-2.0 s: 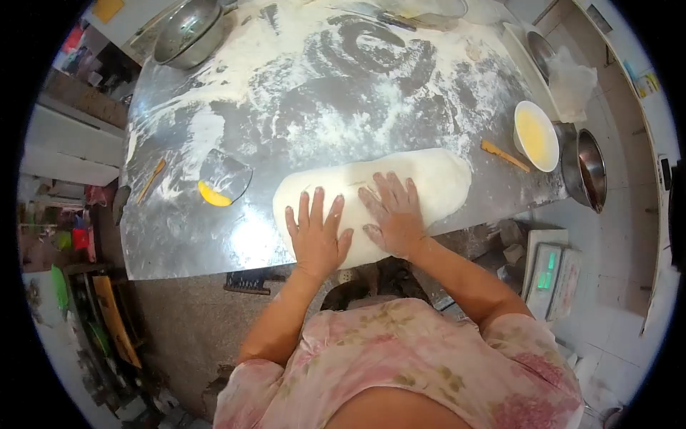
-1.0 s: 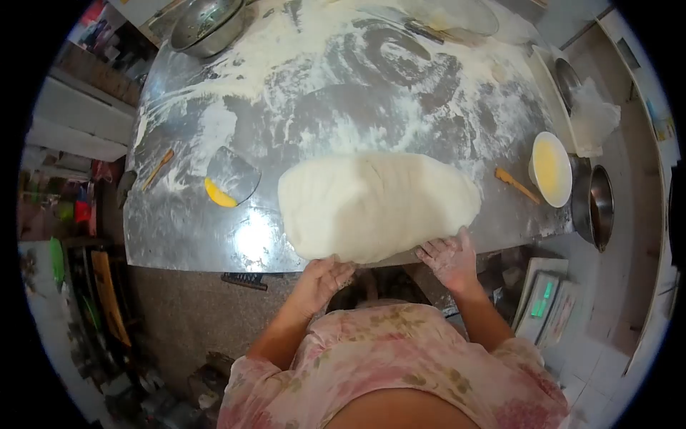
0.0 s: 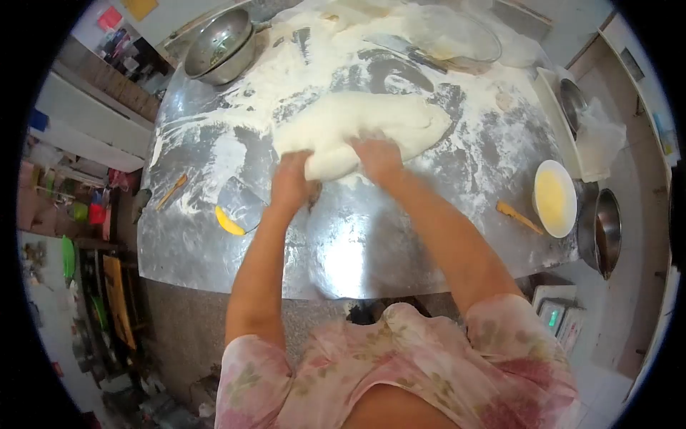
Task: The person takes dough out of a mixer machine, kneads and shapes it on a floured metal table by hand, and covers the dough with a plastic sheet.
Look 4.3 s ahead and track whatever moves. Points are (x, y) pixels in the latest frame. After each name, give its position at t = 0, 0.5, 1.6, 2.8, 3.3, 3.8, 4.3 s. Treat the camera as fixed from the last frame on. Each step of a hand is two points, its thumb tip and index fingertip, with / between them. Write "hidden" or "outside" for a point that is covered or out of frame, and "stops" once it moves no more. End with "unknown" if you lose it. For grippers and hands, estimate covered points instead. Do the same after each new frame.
large white dough: (360, 129) (379, 203) (369, 238) (366, 254) (365, 184) (364, 211) (345, 256)
left hand: (317, 185)/(313, 155) (385, 278)/(383, 250) (364, 204)/(356, 177) (355, 286)/(362, 259) (362, 146)/(357, 117) (350, 221)/(347, 195) (333, 282)/(317, 252)
right hand: (364, 158)/(352, 143) (436, 130)/(436, 127) (371, 204)/(377, 179) (387, 274)/(392, 245) (380, 145)/(386, 118) (399, 189)/(402, 188) (357, 266)/(359, 230)

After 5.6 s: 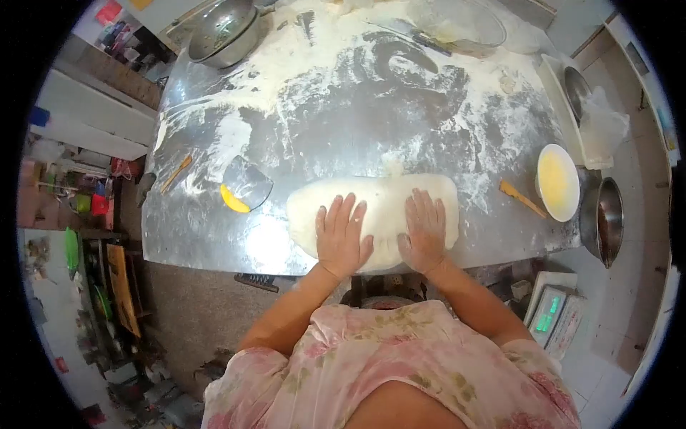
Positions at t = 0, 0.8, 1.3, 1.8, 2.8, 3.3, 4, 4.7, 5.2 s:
large white dough: (375, 219) (373, 184) (358, 196) (362, 152) (374, 125) (362, 238) (342, 173) (351, 174) (357, 179)
left hand: (366, 233)/(361, 201) (354, 159)/(348, 162) (332, 209)/(320, 178) (323, 130)/(317, 126) (352, 82)/(345, 91) (296, 228)/(286, 216) (270, 163)/(268, 157) (324, 165)/(321, 167) (412, 152)/(406, 149)
right hand: (402, 233)/(410, 199) (407, 146)/(416, 153) (360, 197)/(369, 161) (360, 120)/(372, 125) (393, 87)/(401, 98) (433, 234)/(441, 208) (396, 122)/(398, 110) (327, 156)/(334, 161) (402, 164)/(404, 152)

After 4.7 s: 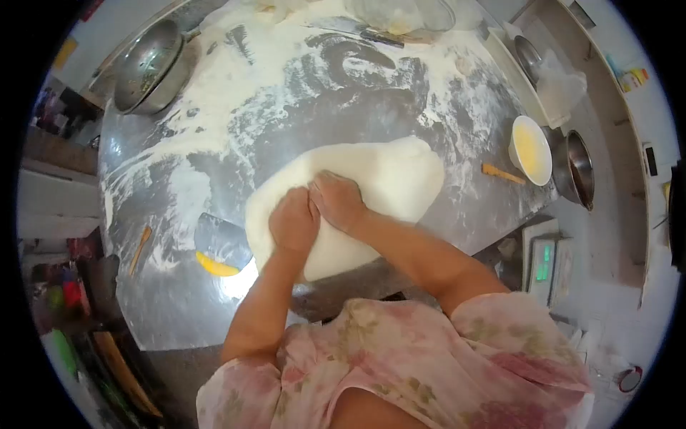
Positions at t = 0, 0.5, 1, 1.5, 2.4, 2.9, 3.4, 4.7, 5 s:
large white dough: (345, 204) (367, 208) (361, 212) (336, 251) (308, 259) (320, 237) (282, 287) (234, 420) (234, 420)
left hand: (312, 201)/(309, 204) (408, 165)/(399, 162) (393, 146)/(387, 143) (301, 242)/(299, 243) (310, 296)/(298, 275) (255, 319)/(239, 300) (257, 322)/(235, 308) (208, 306)/(209, 299) (201, 311)/(203, 301)
right hand: (313, 190)/(321, 194) (391, 176)/(389, 163) (388, 158)/(390, 154) (305, 243)/(317, 239) (403, 220)/(402, 199) (372, 222)/(385, 222) (289, 244)/(299, 256) (249, 375)/(226, 356) (238, 391)/(198, 363)

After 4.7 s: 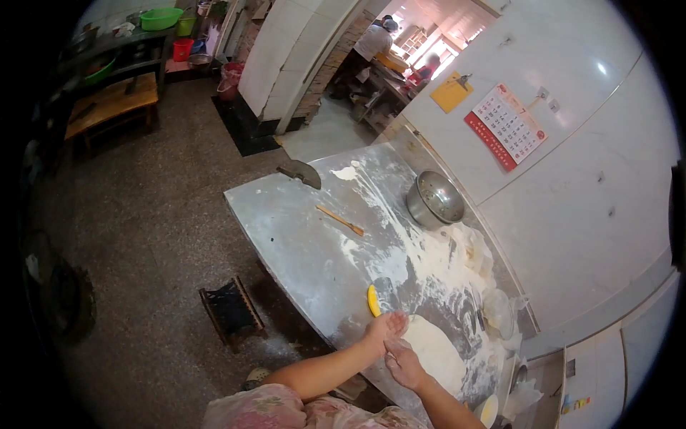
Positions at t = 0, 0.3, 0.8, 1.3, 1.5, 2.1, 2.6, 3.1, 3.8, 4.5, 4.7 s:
left hand: (390, 313)/(399, 313) (394, 310)/(403, 310) (398, 312)/(402, 309) (395, 312)/(406, 314) (394, 308)/(409, 313) (409, 323)/(416, 318) (407, 320)/(413, 319) (397, 312)/(401, 322) (399, 311)/(401, 314) (405, 327)/(407, 329) (405, 328)/(407, 329)
right hand: (386, 359)/(384, 338) (382, 357)/(396, 322) (386, 348)/(406, 316) (394, 357)/(402, 324) (406, 354)/(402, 325) (429, 325)/(422, 311) (432, 330)/(424, 312) (399, 341)/(394, 340) (393, 349)/(396, 332) (409, 340)/(409, 344) (406, 343)/(410, 343)

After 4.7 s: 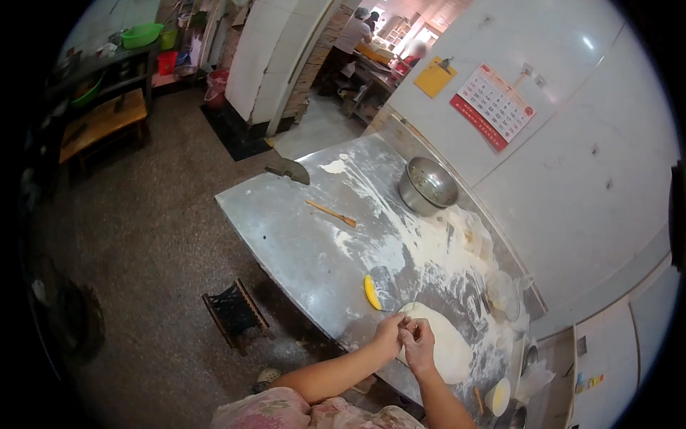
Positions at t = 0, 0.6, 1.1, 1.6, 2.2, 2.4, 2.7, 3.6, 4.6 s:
large white dough: (437, 343) (437, 343) (437, 343) (437, 343) (437, 343) (437, 343) (437, 343) (454, 362) (455, 364)
left hand: (402, 315)/(404, 316) (399, 315)/(404, 316) (406, 318)/(415, 320) (444, 355)/(449, 330) (460, 381)/(473, 361) (441, 374)/(451, 354) (405, 367)/(428, 345) (475, 324)/(472, 320) (474, 362)/(470, 354)
right hand: (402, 330)/(407, 330) (397, 354)/(399, 335) (400, 347)/(407, 322) (433, 325)/(417, 315) (445, 375)/(440, 371) (503, 338)/(503, 335) (475, 370)/(470, 371) (487, 350)/(486, 343) (475, 365)/(472, 367)

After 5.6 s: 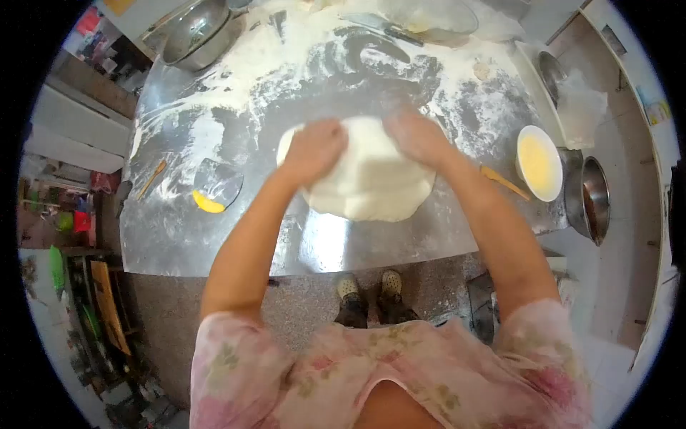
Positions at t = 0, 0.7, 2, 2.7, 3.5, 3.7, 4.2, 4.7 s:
large white dough: (362, 169) (355, 141) (362, 159) (362, 157) (367, 171) stops
left hand: (342, 137)/(337, 135) (341, 101)/(336, 82) (317, 131)/(309, 127) (343, 124)/(336, 104) (376, 89)/(363, 67) (424, 84)/(415, 63) (358, 98)/(365, 79) (275, 161)/(268, 145)
right hand: (384, 122)/(393, 133) (374, 107)/(379, 89) (341, 122)/(354, 131) (385, 116)/(389, 101) (458, 194)/(458, 173) (460, 192)/(462, 169) (461, 190)/(462, 165) (460, 174)/(462, 162)

